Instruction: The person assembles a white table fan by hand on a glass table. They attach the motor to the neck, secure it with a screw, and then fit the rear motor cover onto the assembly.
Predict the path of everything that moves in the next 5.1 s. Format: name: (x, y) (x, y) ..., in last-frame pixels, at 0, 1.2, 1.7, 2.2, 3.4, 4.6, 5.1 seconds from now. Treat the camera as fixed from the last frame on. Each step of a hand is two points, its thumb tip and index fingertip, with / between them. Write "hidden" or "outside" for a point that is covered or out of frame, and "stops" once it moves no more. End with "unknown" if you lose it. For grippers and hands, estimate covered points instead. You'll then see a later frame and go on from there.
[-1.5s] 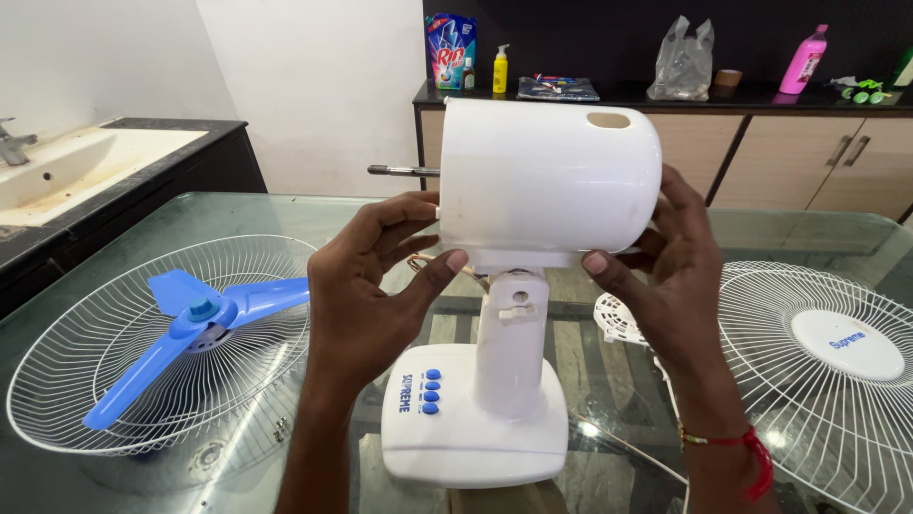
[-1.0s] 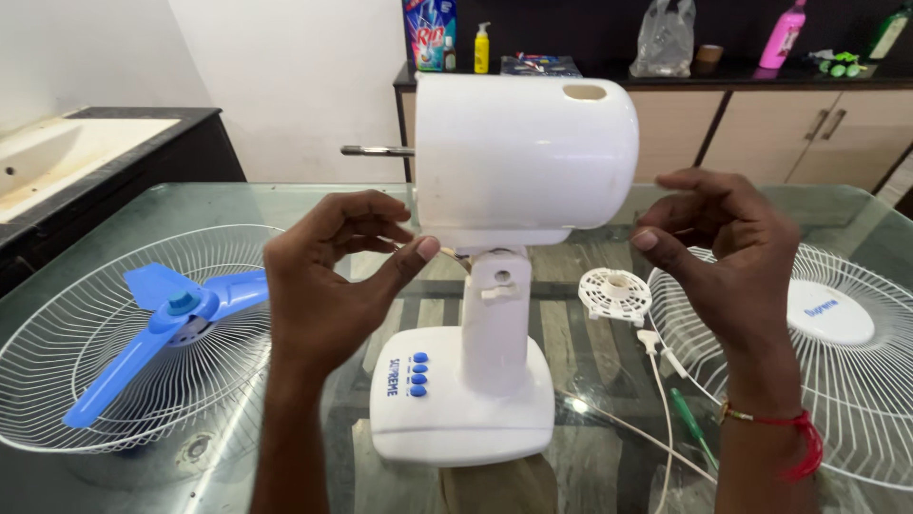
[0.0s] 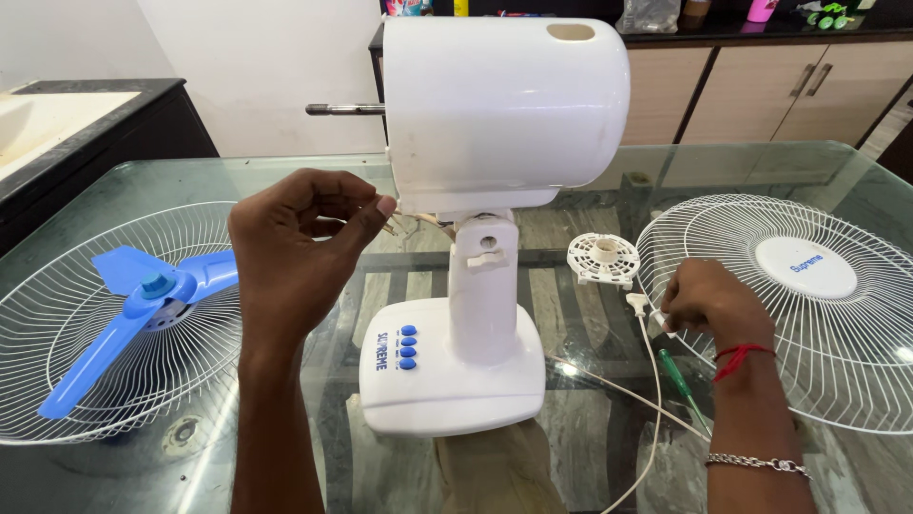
white table fan body: (485, 226) (485, 226) (485, 226) (485, 224) (467, 219) stops
small white oscillation knob: (662, 323) (634, 223) (646, 167) (638, 155) (640, 143) (708, 101) (719, 91)
left hand: (384, 201)/(369, 192) (390, 217)/(382, 199) (479, 310)/(448, 298) (525, 268)/(493, 236) (504, 274)/(486, 234) (497, 283)/(488, 254) (487, 299)/(484, 261)
right hand: (667, 318)/(667, 314) (638, 248)/(632, 211) (631, 187)/(648, 142) (629, 171)/(652, 131) (621, 173)/(642, 128) (658, 162)/(693, 107) (660, 161)/(687, 99)

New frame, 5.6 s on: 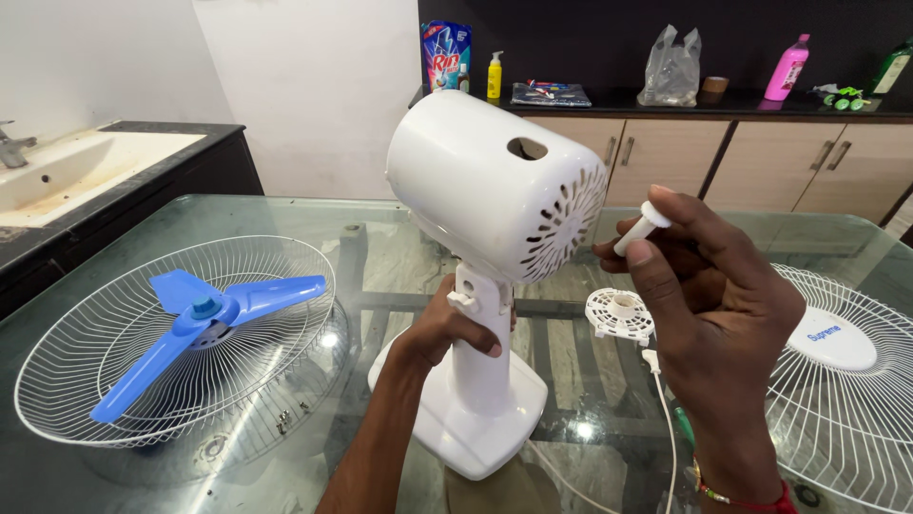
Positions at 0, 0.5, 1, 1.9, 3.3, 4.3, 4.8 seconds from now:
small white oscillation knob: (642, 228) (624, 241) (613, 256) (537, 309) (453, 146) (491, 149) (485, 148)
left hand: (486, 352)/(503, 295) (478, 370)/(510, 304) (458, 364)/(458, 310) (519, 315)/(495, 279) (437, 166)/(421, 130) (495, 131)/(496, 102) (481, 122)/(479, 95)
right hand: (637, 248)/(659, 196) (614, 264)/(652, 198) (610, 277)/(632, 244) (555, 337)/(583, 304) (468, 299)/(583, 179) stops

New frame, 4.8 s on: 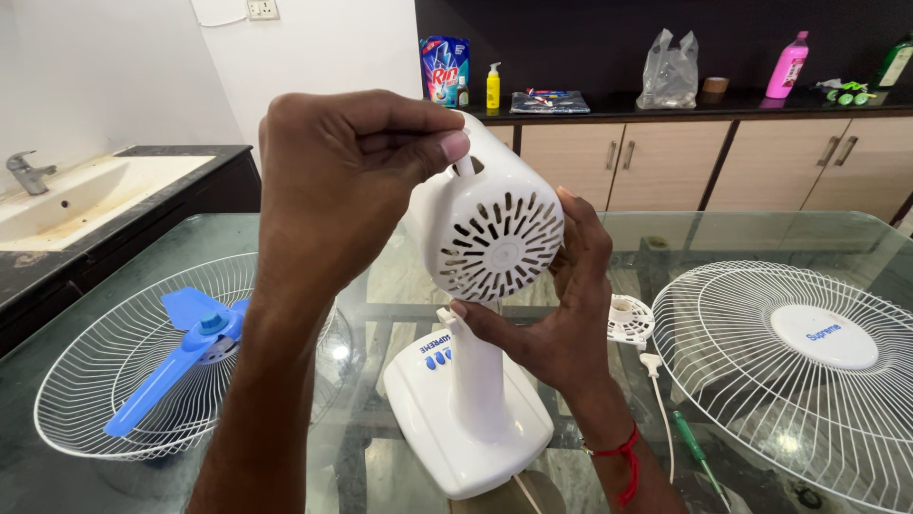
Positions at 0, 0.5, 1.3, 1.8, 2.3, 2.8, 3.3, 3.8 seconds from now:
small white oscillation knob: (464, 163) (471, 162) (466, 146) (491, 146) (476, 147) (464, 129) (474, 130) (473, 128)
left hand: (458, 138)/(455, 113) (473, 138)/(470, 114) (476, 158)/(465, 126) (482, 149)/(489, 122) (466, 154)/(467, 120) (476, 130)/(461, 127) (482, 141)/(477, 124) (483, 147)/(474, 126)
right hand: (459, 306)/(568, 190) (456, 306)/(566, 190) (454, 309)/(565, 192) (467, 317)/(598, 176) (446, 309)/(550, 173) stops

